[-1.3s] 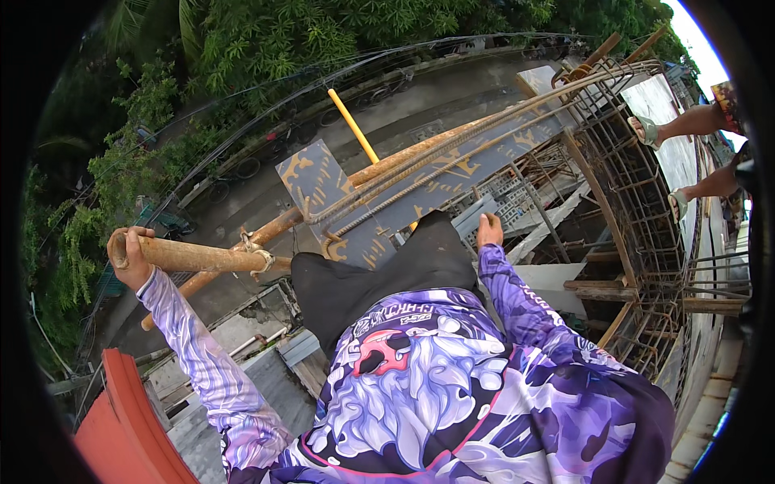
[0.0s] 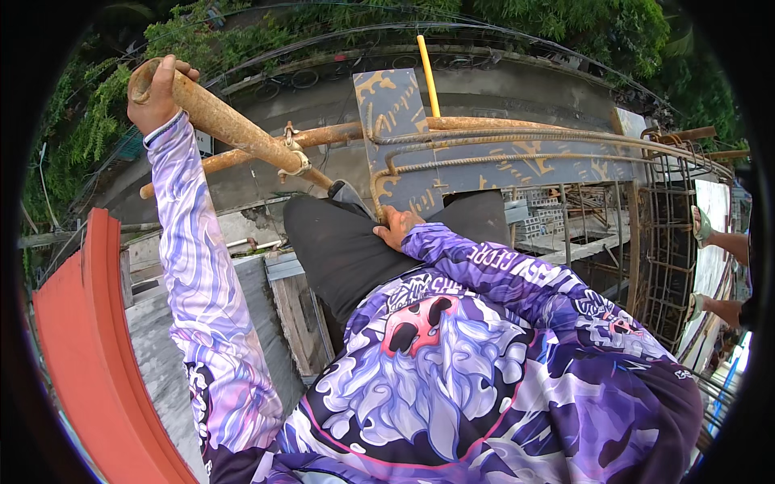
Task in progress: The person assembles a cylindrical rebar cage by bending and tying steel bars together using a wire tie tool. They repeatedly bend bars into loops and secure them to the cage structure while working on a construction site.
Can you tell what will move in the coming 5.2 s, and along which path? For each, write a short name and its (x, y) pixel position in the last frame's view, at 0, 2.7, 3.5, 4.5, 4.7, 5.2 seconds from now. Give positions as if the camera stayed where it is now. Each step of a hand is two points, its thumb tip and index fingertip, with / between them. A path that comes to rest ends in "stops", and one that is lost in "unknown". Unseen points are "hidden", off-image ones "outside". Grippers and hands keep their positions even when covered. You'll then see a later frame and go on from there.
rectangular rebar stirrup loop: hidden hidden hidden (723, 302) (725, 331) (699, 249)
left hand: (167, 60)/(167, 59) (187, 65)/(177, 64) (167, 74)/(166, 69) unknown

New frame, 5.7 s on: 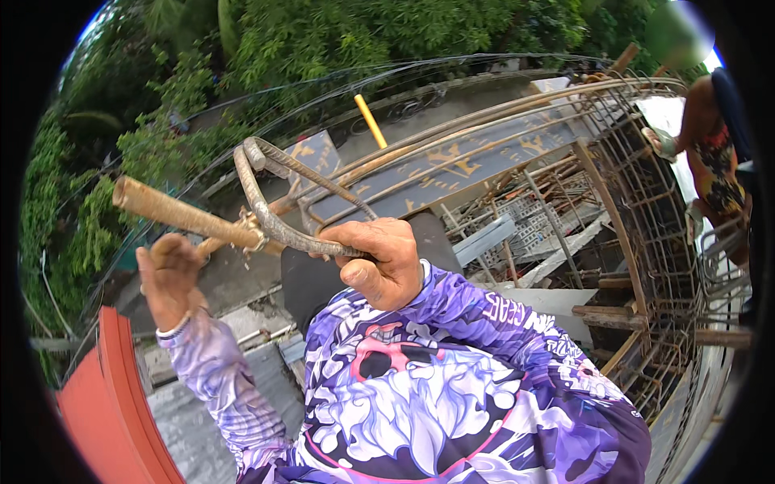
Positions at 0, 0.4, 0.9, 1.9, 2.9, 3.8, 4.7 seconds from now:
rectangular rebar stirrup loop: (303, 200) (221, 349) (224, 391) (267, 260) (301, 242) (299, 264) (308, 229)
bunch of long rebar rods with hooked ends: (454, 139) (454, 139) (454, 139) (454, 139) (452, 144) (473, 139) (462, 135)
left hand: (131, 257)/(159, 237) (162, 366)/(173, 353) (173, 395)/(183, 384) (267, 265)/(257, 249) (287, 206)/(300, 221) (306, 205)/(316, 219) (303, 205)/(311, 219)
right hand: (348, 276)/(318, 244) (298, 282)/(300, 277) (320, 263)/(318, 256) (301, 236)/(286, 230) (301, 243)/(305, 237) (349, 178)/(370, 176) (346, 186)/(352, 174)

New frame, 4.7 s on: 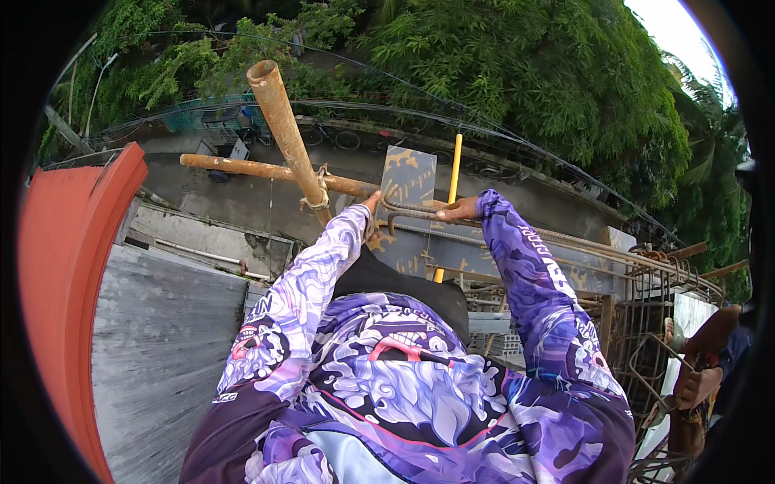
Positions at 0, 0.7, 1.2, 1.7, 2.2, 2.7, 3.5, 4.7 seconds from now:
rectangular rebar stirrup loop: (371, 221) (360, 231) (296, 203) (339, 219) (339, 217) (362, 245) (360, 249) (396, 238)
left hand: (386, 203)/(382, 217) (363, 232)/(364, 237) (296, 197)/(305, 205) (307, 193)/(319, 195) (300, 196)/(314, 196) (353, 261)/(367, 261) (339, 249)/(357, 250) (413, 260)/(416, 261)
right hand: (439, 219)/(442, 210) (441, 231)/(451, 214) (439, 227)/(450, 217) (441, 223)/(453, 214) (440, 222)/(453, 216) (439, 222)/(451, 217) (443, 219)/(454, 216) (442, 200)/(454, 187)

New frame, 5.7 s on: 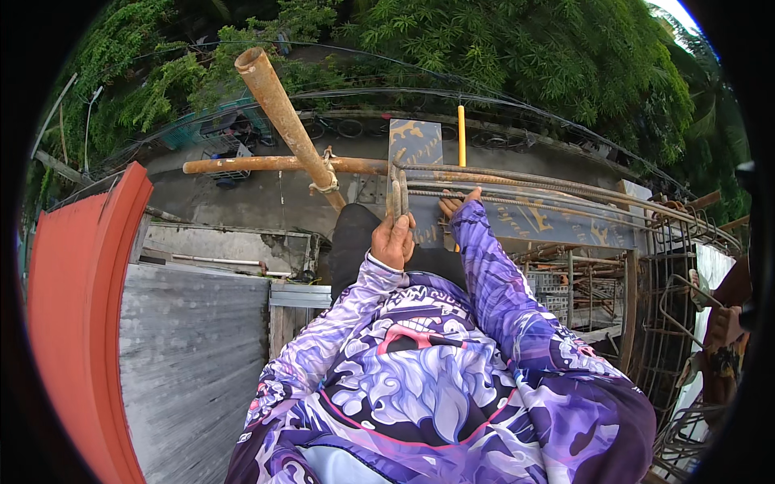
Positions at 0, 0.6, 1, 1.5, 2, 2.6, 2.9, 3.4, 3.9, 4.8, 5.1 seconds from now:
rectangular rebar stirrup loop: (397, 196) (372, 185) (375, 175) (377, 171) (379, 162) (381, 161) (384, 156) (399, 185) (426, 175) (410, 175) (438, 183)
bunch of long rebar rods with hooked ends: (539, 191) (548, 193) (544, 191) (543, 192) (544, 192) (546, 194) (545, 192) (544, 193) (554, 193) (571, 197) (555, 196)
left hand: (402, 215)/(413, 225) (375, 171)/(387, 181) (372, 152)/(384, 161) (367, 140)/(377, 150) (371, 130)/(381, 140) (381, 129)/(389, 142) (382, 112)/(393, 125) (418, 155)/(425, 170) (443, 141)/(452, 153) (394, 175)/(391, 163) (397, 178)/(392, 159)
right hand: (481, 188)/(454, 193) (441, 188)/(446, 181) (438, 190)/(439, 180) (434, 188)/(441, 181) (438, 187)/(442, 181) (438, 189)/(442, 184) (439, 190)/(443, 185) (438, 183)/(442, 180) (475, 185)/(469, 186) (459, 144)/(470, 150) (487, 157)/(493, 161)

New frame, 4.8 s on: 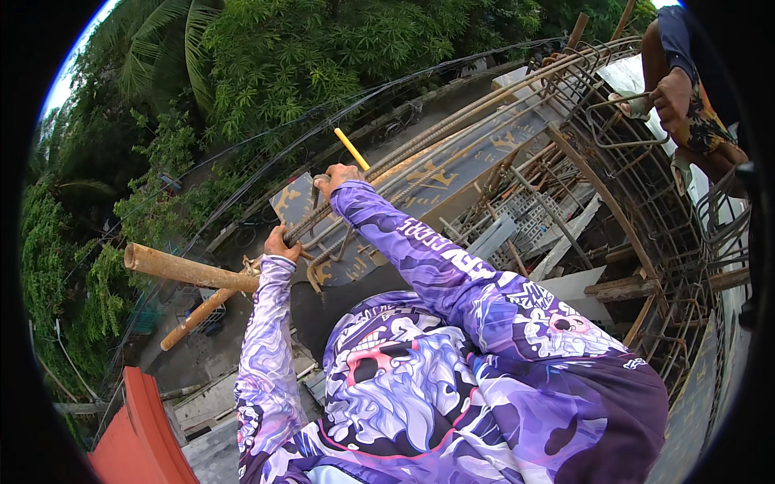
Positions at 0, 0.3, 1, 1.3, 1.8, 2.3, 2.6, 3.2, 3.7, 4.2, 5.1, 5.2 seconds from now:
rectangular rebar stirrup loop: (329, 220) (353, 210) (336, 221) (361, 205) (500, 84) (511, 123) stops
rectangular rebar stirrup loop: (626, 121) (626, 121) (626, 121) (626, 121) (626, 121) (626, 121) (593, 49) (296, 177) (232, 342) (253, 343) (251, 276) (256, 258)
bunch of long rebar rods with hooked ends: (430, 145) (416, 157) (425, 146) (425, 150) (432, 150) (432, 148) (428, 150) (389, 168) (389, 168) (415, 161) stops
left hand: (298, 241)/(290, 234) (303, 241)/(288, 231) (292, 249)/(301, 249) (289, 243)/(299, 244) (289, 235)/(302, 238) (290, 246)/(306, 250) (297, 246)/(315, 251) (242, 246)/(269, 244) (187, 315)/(199, 301) (225, 318)/(236, 322) (231, 249)/(243, 249) (240, 231)/(251, 231)
right hand: (318, 181)/(333, 177) (347, 173)/(357, 170) (328, 195)/(340, 188) (365, 157)/(375, 155) (510, 69)/(523, 56) (580, 96)/(602, 103) (589, 47)/(576, 51) (331, 184)/(322, 204) (286, 235)/(303, 244) (351, 254)/(337, 224) (336, 230)/(340, 214) (338, 230)/(341, 213)

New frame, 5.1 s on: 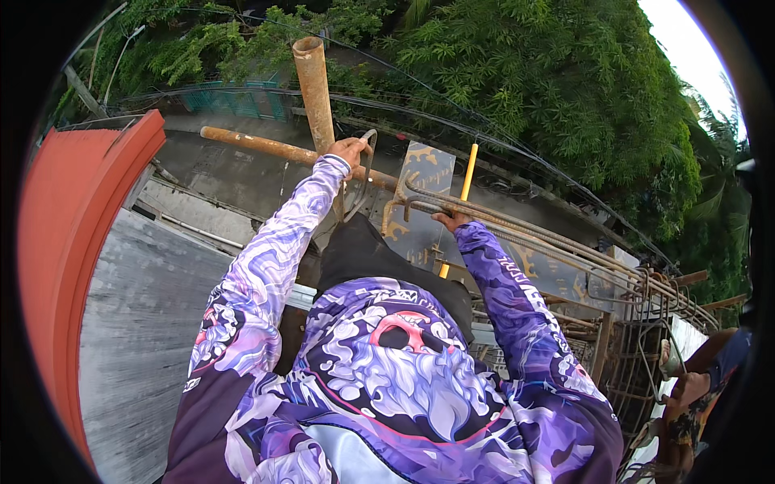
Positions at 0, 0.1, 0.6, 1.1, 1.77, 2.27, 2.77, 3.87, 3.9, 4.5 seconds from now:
rectangular rebar stirrup loop: (356, 177) (373, 169) (394, 175) (401, 176) (407, 197) (396, 210) (392, 206) (404, 199) (407, 197) (443, 203)
left hand: (360, 140)/(367, 151) (379, 137)/(385, 147) (411, 150)/(404, 163) (423, 136)/(416, 150) (438, 159)/(427, 174) (417, 161)/(425, 181) (385, 205)/(393, 201) (398, 220)/(391, 204) (399, 216)/(393, 203) (464, 222)/(462, 216)

